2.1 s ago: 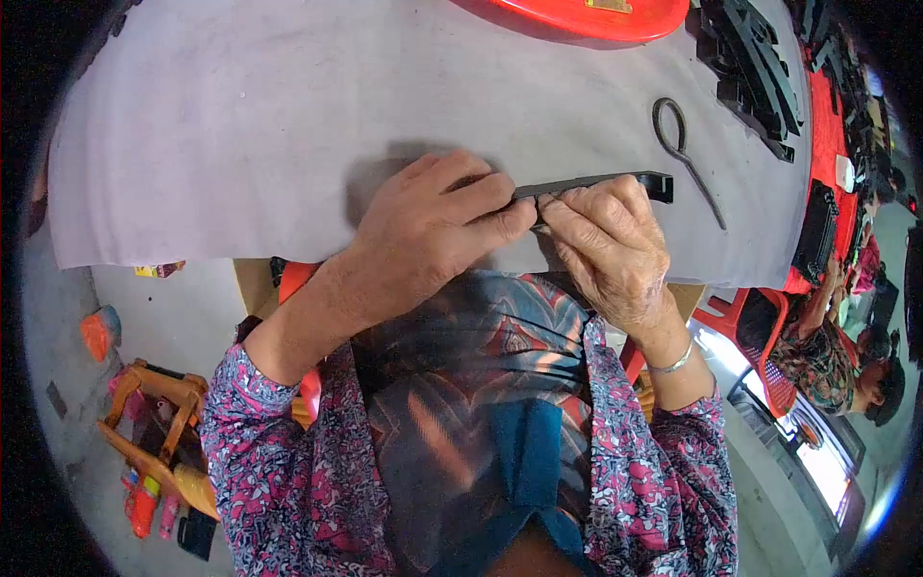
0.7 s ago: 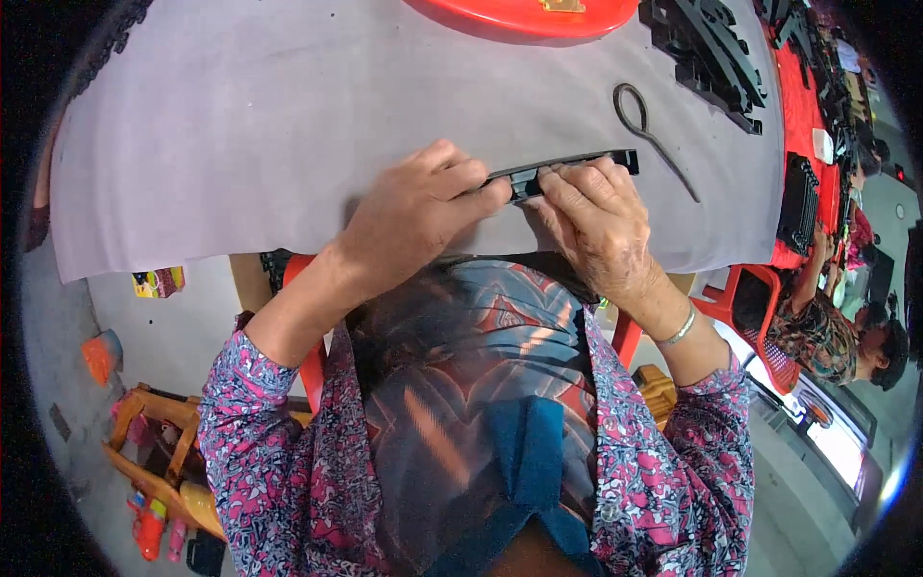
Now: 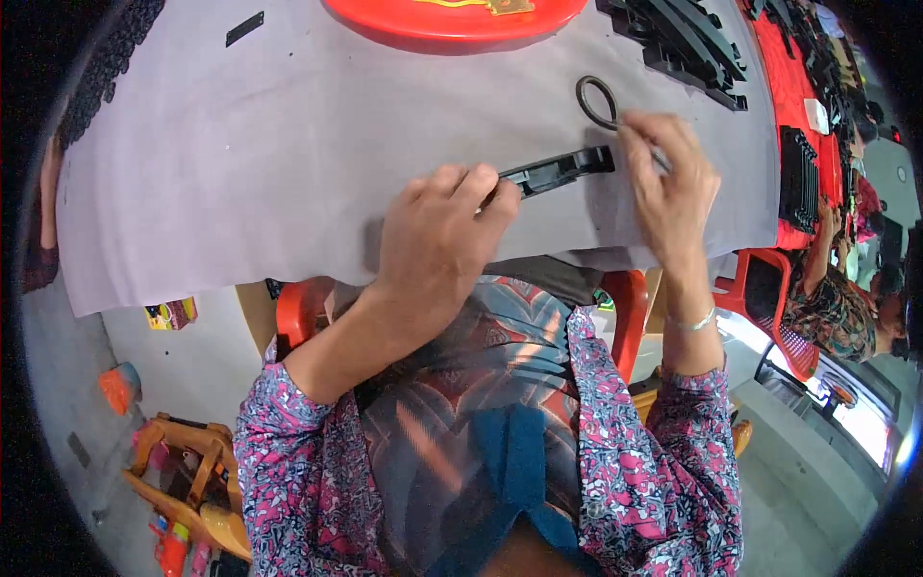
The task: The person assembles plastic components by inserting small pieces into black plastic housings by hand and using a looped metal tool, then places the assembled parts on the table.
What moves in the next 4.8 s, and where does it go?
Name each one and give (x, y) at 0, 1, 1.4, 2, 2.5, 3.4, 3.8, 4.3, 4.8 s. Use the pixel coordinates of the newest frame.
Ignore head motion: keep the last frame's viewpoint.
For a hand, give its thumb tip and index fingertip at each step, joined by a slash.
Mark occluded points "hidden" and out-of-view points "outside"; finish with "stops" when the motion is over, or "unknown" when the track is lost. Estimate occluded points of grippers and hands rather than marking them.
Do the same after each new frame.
long black plastic housing: (502, 188) (504, 190) (493, 194) (487, 200) stops
looped metal tool: (632, 134) (758, 181) (637, 172) (606, 173) (641, 173) (626, 174) (623, 171) stops
left hand: (486, 223)/(511, 194) (490, 214)/(518, 187) (491, 218)/(515, 191) (492, 228)/(516, 195) (488, 226)/(513, 194) (485, 227)/(503, 201) (488, 219)/(506, 197) (472, 212)/(501, 193) (466, 213)/(499, 191)
right hand: (617, 147)/(621, 124) (847, 144)/(798, 139) (718, 103)/(662, 135) (594, 114)/(597, 197) (715, 133)/(677, 191) (688, 146)/(647, 188) (689, 140)/(647, 179) unknown

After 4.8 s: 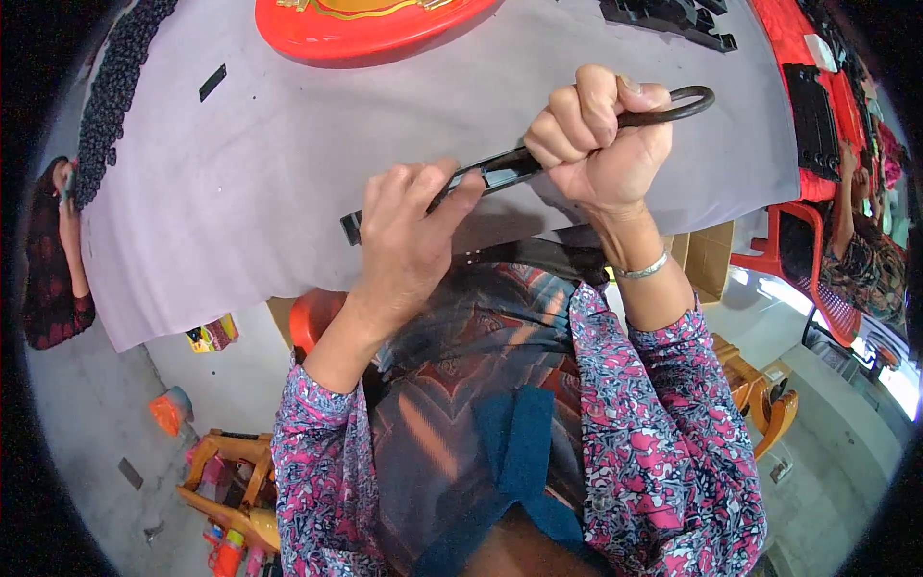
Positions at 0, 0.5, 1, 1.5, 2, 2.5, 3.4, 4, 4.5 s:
looped metal tool: (584, 133) (590, 124) (632, 104) (588, 140) (514, 241) (594, 212) (571, 139) stops
left hand: (447, 206)/(472, 179) (457, 193)/(476, 166) (456, 204)/(468, 179) (437, 238)/(442, 218) (445, 204)/(436, 156) (447, 215)/(432, 159) (452, 207)/(465, 188) stops
right hand: (641, 80)/(609, 135) (635, 62)/(606, 119) (622, 80)/(596, 108) (568, 121)/(565, 120) (493, 228)/(479, 213) (570, 186)/(555, 220) (665, 47)/(642, 134) (653, 55)/(639, 138) (647, 57)/(639, 141)

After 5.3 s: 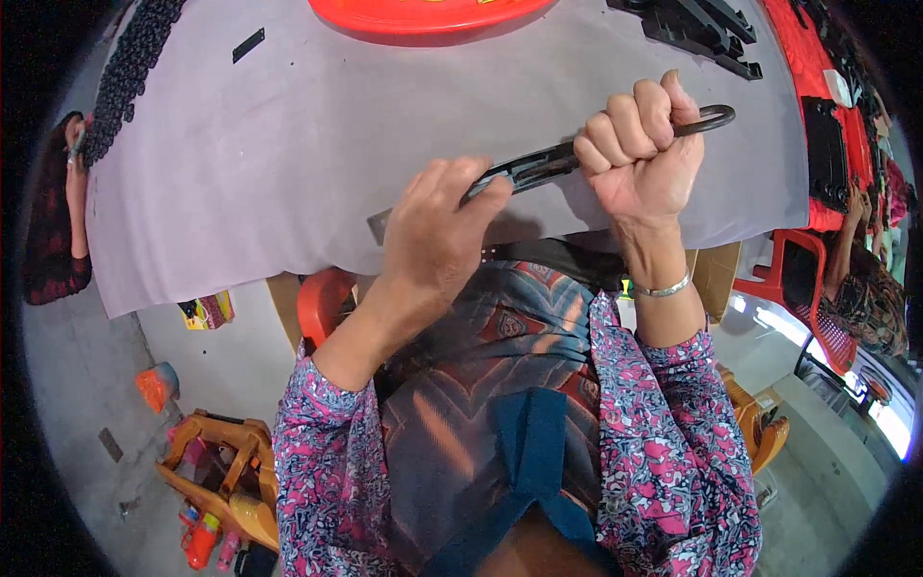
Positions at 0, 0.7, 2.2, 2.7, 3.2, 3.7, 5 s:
long black plastic housing: (485, 186) (486, 184) (471, 192) (471, 189) (477, 188) (479, 187) (417, 201)
looped metal tool: (606, 141) (607, 138) (618, 108) stops
left hand: (476, 201)/(501, 181) (477, 202)/(499, 182) (453, 215)/(448, 177) (452, 212)/(450, 175) (457, 210)/(453, 171) (460, 209)/(456, 170) (410, 218)/(401, 181)
right hand: (675, 73)/(664, 144) (665, 78)/(650, 141) (550, 174)/(560, 144) (509, 218)/(508, 176) (511, 198)/(516, 171) (519, 201)/(517, 174) (495, 231)/(485, 197)

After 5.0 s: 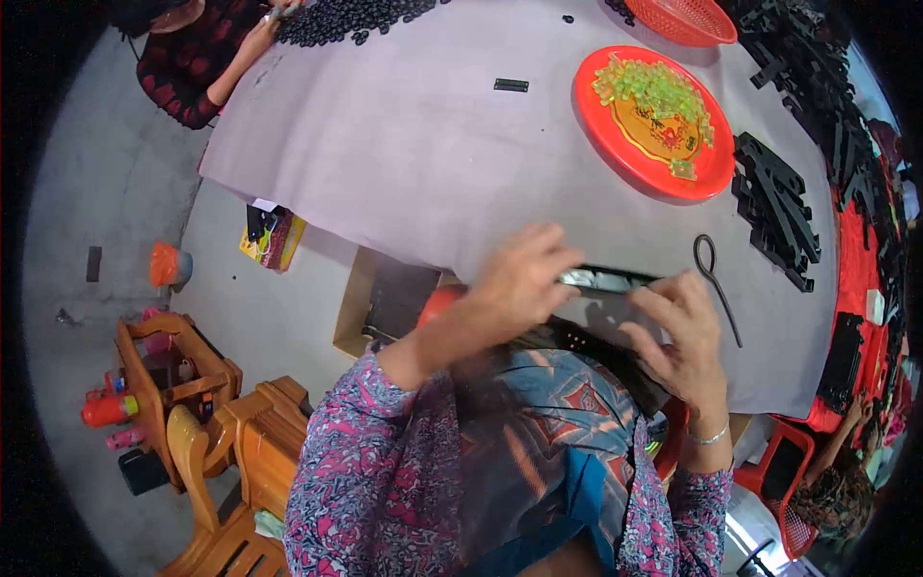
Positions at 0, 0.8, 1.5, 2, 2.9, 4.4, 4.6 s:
long black plastic housing: (594, 280) (349, 110) (360, 107) (370, 114) stops
long black plastic housing: (773, 219) (773, 219) (776, 212) (755, 202) (634, 272) stops
small green level vial: hidden hidden hidden hidden hidden (685, 170) (679, 225)
left hand: (564, 289)/(577, 261) (344, 137)/(324, 129) (342, 139)/(322, 130) (372, 140)/(333, 110) (585, 266)/(595, 232) (591, 272)/(599, 244) (592, 276)/(598, 249)
right hand: (628, 326)/(638, 301) (716, 287)/(719, 284) (779, 249)/(793, 245) (755, 269)/(739, 273) (673, 304)/(677, 299) (698, 180)/(696, 173) (692, 231)/(686, 219)

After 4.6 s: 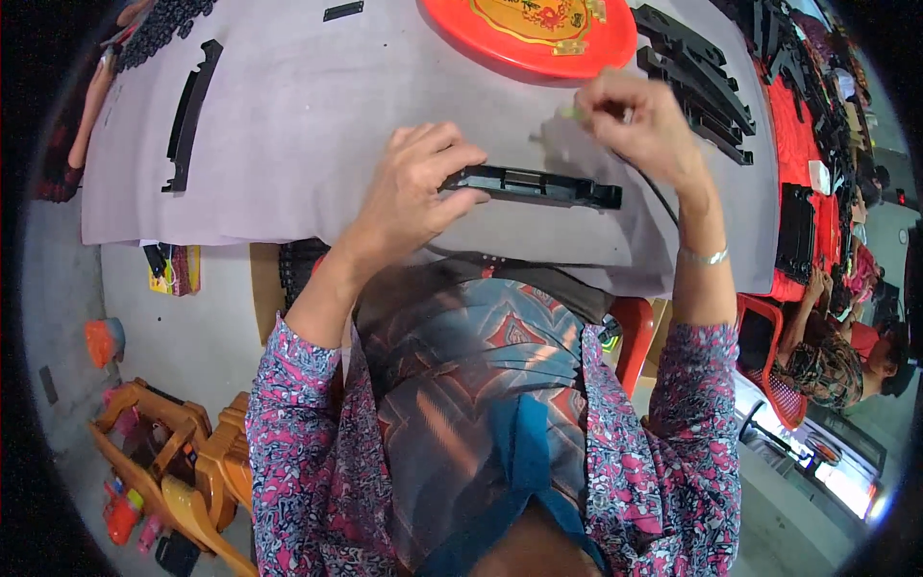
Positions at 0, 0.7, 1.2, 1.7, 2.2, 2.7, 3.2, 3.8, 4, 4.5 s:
long black plastic housing: (521, 185) (506, 186) (501, 184) (502, 185) (519, 185) stops
small green level vial: (573, 111) (523, 181) (521, 177) (517, 179) (520, 180) hidden hidden (524, 178) (522, 180) (529, 183)
left hand: (478, 196)/(476, 163) (479, 201)/(477, 167) (482, 200)/(479, 168) (482, 199)/(477, 169) (488, 201)/(496, 163) (486, 199)/(494, 165) (488, 194)/(497, 164) (493, 201)/(496, 169) (491, 199)/(497, 169) (517, 203)/(528, 175)
right hand: (591, 116)/(581, 103) (554, 191)/(548, 170) (545, 187)/(541, 164) (538, 171)/(536, 155) (545, 213)/(549, 191) (508, 214)/(516, 201) (513, 206)/(517, 196) (639, 167)/(642, 156) (645, 156)/(652, 140) (635, 170)/(633, 139)

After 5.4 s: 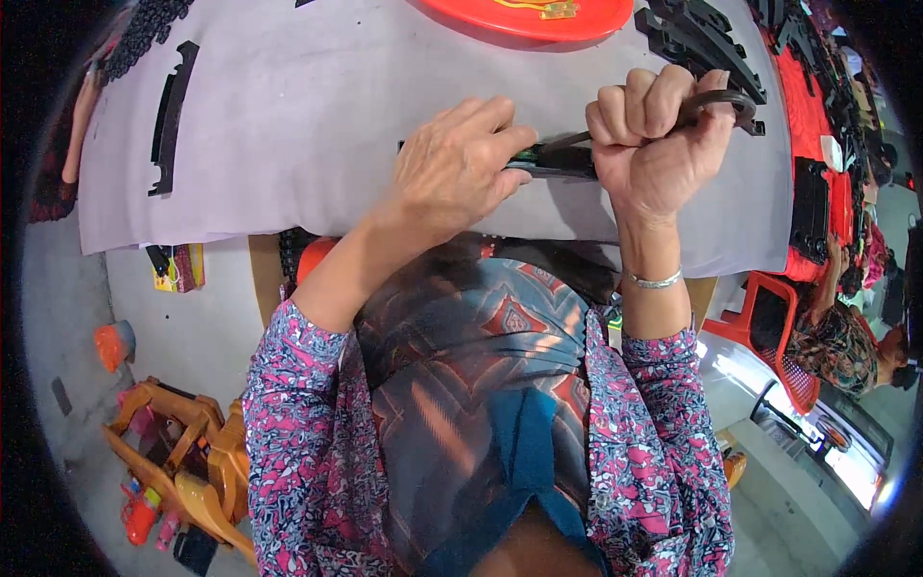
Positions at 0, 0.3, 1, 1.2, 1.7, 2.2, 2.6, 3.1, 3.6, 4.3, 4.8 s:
looped metal tool: (642, 123) (638, 131) (732, 137) (701, 127) (667, 139) (661, 140) (643, 135) stops
left hand: (517, 180)/(524, 144) (518, 181)/(524, 147) (497, 171)/(501, 120) (418, 122)/(411, 82) (301, 11)/outside (325, 14)/(322, 6) (308, 27)/(300, 25) (305, 18)/(302, 19) (293, 19)/(291, 13) stops
right hand: (715, 84)/(664, 119) (704, 81)/(654, 125) (800, 104)/(757, 133) (704, 76)/(688, 99) (650, 106)/(654, 121) (644, 103)/(655, 109) (618, 97)/(625, 96) (616, 90)/(624, 90) stops

